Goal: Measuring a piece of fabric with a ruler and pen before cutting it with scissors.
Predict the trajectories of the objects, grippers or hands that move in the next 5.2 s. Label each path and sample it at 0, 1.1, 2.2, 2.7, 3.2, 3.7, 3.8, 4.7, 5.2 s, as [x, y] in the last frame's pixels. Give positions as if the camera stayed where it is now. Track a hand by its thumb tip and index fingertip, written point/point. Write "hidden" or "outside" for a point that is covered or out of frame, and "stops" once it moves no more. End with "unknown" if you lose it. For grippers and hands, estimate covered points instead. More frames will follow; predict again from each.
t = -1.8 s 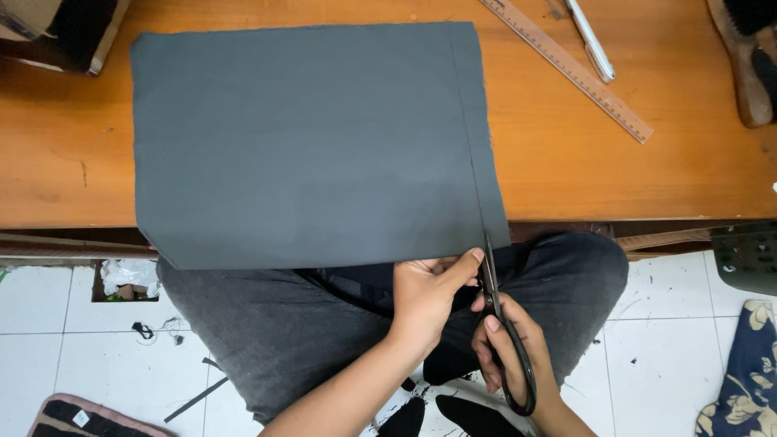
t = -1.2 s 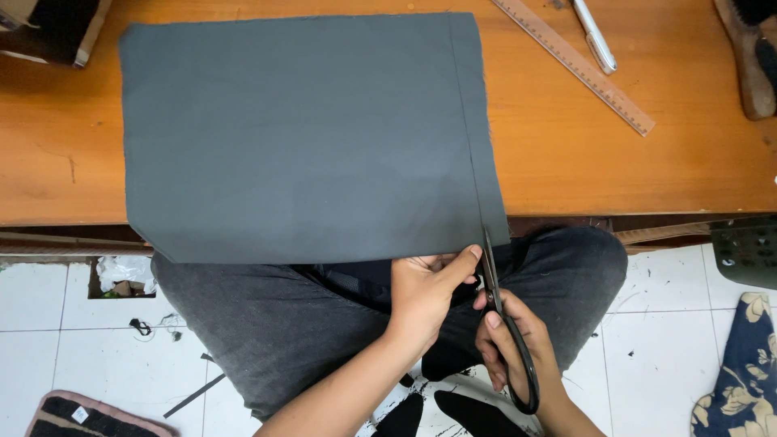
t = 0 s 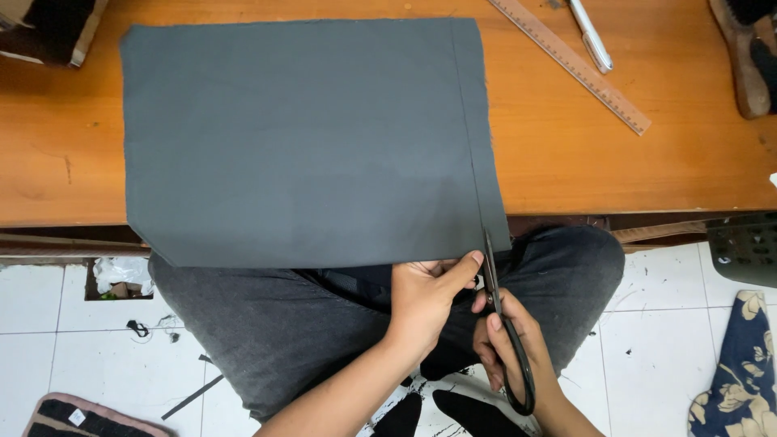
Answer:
dark gray fabric piece: [312, 146] [314, 147] [318, 146] [320, 148] [321, 150] [327, 155] stops
left hand: [479, 253]/[478, 264] [482, 256]/[481, 272] [484, 259]/[482, 277] [485, 264]/[484, 285] [486, 265]/[486, 286] [489, 271]/[483, 291] [488, 272]/[486, 290] [491, 279]/[484, 291] [489, 281]/[487, 293]
right hand: [490, 311]/[472, 314] [485, 309]/[473, 314] [493, 307]/[471, 314] [500, 306]/[471, 316] [496, 308]/[470, 317] [500, 309]/[475, 319] [497, 308]/[475, 319] [504, 306]/[478, 320] [506, 309]/[477, 322]

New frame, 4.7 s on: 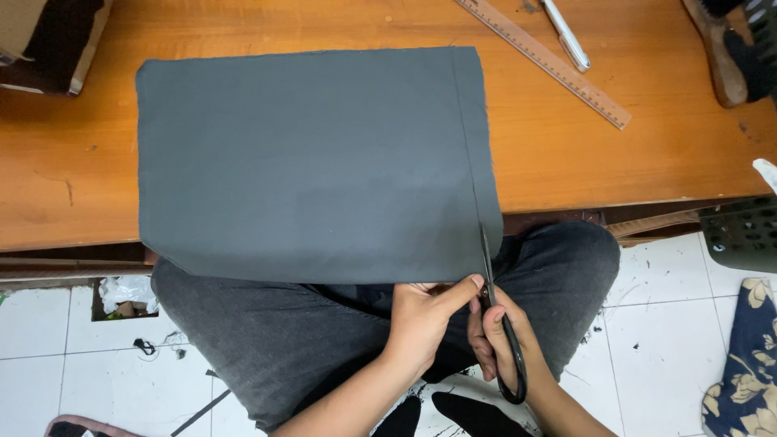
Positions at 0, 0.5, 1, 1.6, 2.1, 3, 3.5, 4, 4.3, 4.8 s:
dark gray fabric piece: [317, 169] [318, 169] [318, 170] [319, 172] [322, 173] [324, 174] [326, 175] stops
left hand: [480, 278]/[474, 291] [479, 281]/[477, 293] [480, 283]/[479, 292] [481, 285]/[476, 297] [480, 286]/[474, 304] [482, 290]/[475, 301] [484, 293]/[471, 309] [484, 298]/[471, 313] stops
right hand: [493, 304]/[470, 320] [495, 307]/[470, 321] [488, 310]/[469, 322] [487, 309]/[471, 323] [493, 303]/[472, 320] [491, 304]/[476, 329] [496, 303]/[471, 317] [501, 302]/[461, 307] [496, 301]/[468, 316] [496, 302]/[466, 312]

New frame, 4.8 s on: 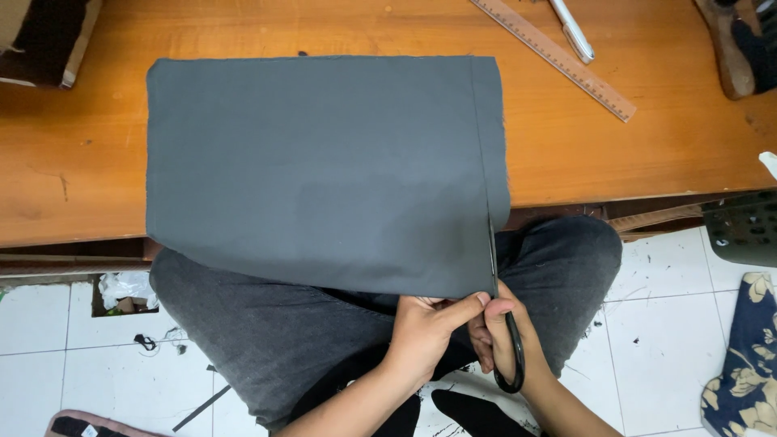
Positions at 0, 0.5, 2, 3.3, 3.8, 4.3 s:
dark gray fabric piece: [328, 174] [329, 175] [332, 180] [338, 185] stops
left hand: [485, 296]/[474, 312] [487, 297]/[479, 317] [485, 307]/[477, 320] [491, 318]/[491, 329] [492, 321]/[490, 338] [492, 323]/[490, 344]
right hand: [497, 299]/[466, 309] [496, 299]/[468, 308] [509, 295]/[462, 304] [512, 292]/[461, 279] [514, 292]/[466, 282] [503, 288]/[459, 284]

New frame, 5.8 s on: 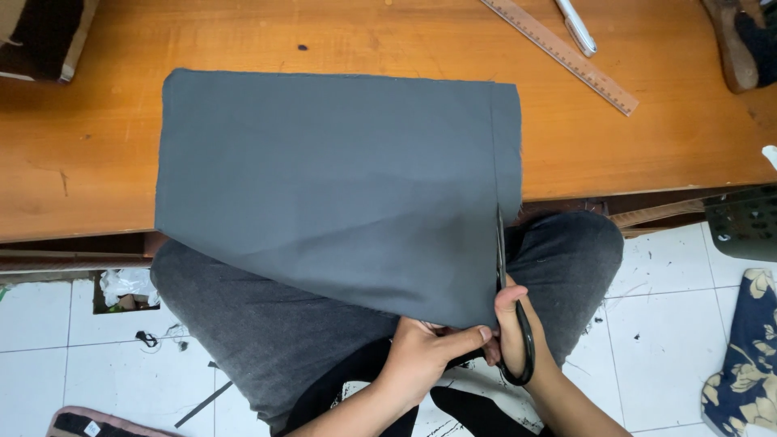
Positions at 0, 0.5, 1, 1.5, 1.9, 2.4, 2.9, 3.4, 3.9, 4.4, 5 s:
dark gray fabric piece: [342, 191] [343, 192] [344, 194] [344, 195] [345, 197] [346, 198] [346, 200] [346, 203] [346, 205] [346, 208] [345, 212]
left hand: [490, 329]/[491, 345] [489, 334]/[491, 345] [491, 336]/[491, 347] [490, 338]/[493, 347] [492, 341]/[492, 350] [493, 344]/[498, 341] [492, 347]/[489, 349] [494, 350]/[489, 348] [492, 356]/[483, 346] [491, 359]/[473, 362] [490, 366]/[485, 352]
right hand: [512, 284]/[465, 280] [513, 283]/[467, 281] [515, 282]/[472, 286] [516, 283]/[470, 275] [507, 279]/[468, 290] [519, 281]/[472, 281] [516, 275]/[477, 267] [517, 274]/[476, 259] [514, 276]/[474, 256] [514, 273]/[474, 259] [513, 270]/[478, 297]

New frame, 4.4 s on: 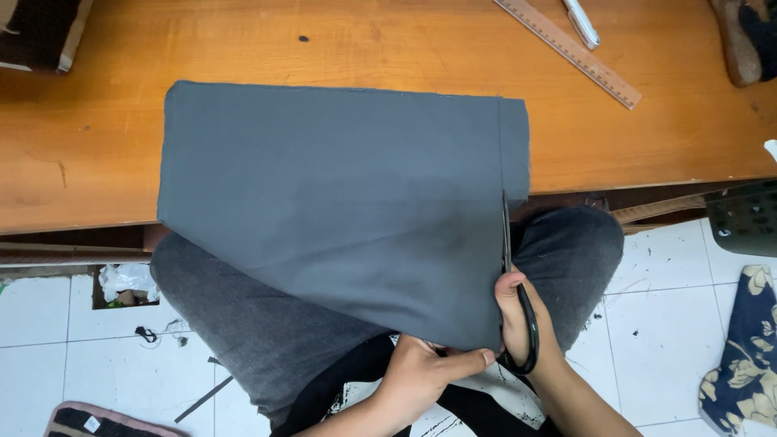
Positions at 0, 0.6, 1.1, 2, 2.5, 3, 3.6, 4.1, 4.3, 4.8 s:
dark gray fabric piece: [346, 202] [346, 205] [342, 211] [341, 217] [340, 220] [337, 222] [336, 226] [337, 230] [336, 233] [345, 239]
black scissors: [510, 269] [509, 268] [508, 268] [507, 265] [506, 263] [509, 255] [508, 249] [507, 242] [506, 241] [507, 234]
left hand: [491, 353]/[474, 356] [490, 359]/[486, 346] [490, 364]/[488, 349] [484, 370]/[455, 373] [484, 372]/[468, 365] [483, 373]/[455, 366] [481, 377]/[444, 370] [481, 378]/[448, 372] [480, 378]/[435, 377] [479, 380]/[434, 382]
right hand: [515, 266]/[474, 253] [514, 264]/[479, 291] [512, 264]/[470, 271] [505, 260]/[494, 307] [506, 258]/[493, 314] [523, 250]/[507, 306] [526, 245]/[494, 297] [523, 236]/[488, 290] [517, 233]/[504, 292] [527, 223]/[493, 284]

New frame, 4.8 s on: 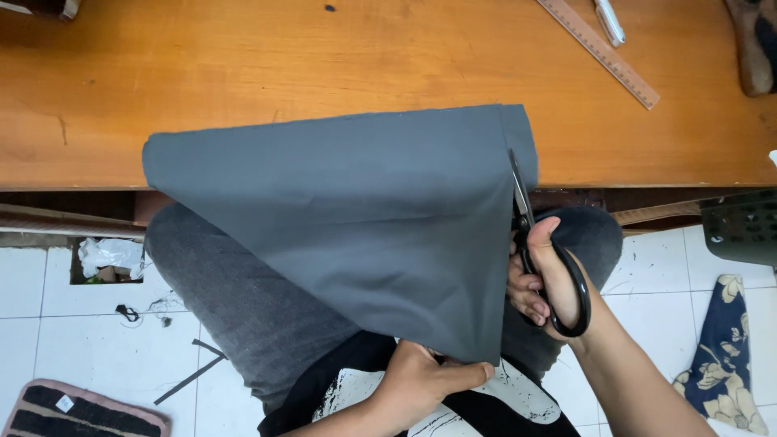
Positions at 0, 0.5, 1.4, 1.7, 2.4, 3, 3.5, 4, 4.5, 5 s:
dark gray fabric piece: [362, 221] [429, 242] [437, 230] [394, 211] [324, 124] [320, 132] [323, 130] [322, 128] stops
black scissors: [529, 225] [532, 221] [536, 217] [534, 218] [515, 231] [517, 235] [519, 221] [519, 217] [519, 208] [518, 198]
left hand: [493, 368]/[447, 368] [494, 367]/[472, 373] [367, 212]/[371, 204] [338, 198]/[338, 188] [474, 151]/[483, 88] [491, 152]/[499, 81] [489, 149]/[489, 76] stops
right hand: [553, 213]/[510, 274] [547, 209]/[523, 259] [549, 208]/[523, 253] [546, 208]/[522, 253] [527, 222]/[491, 260] [532, 225]/[488, 261] [535, 212]/[496, 255] [541, 205]/[489, 245] [541, 197]/[487, 237] [536, 185]/[486, 234]

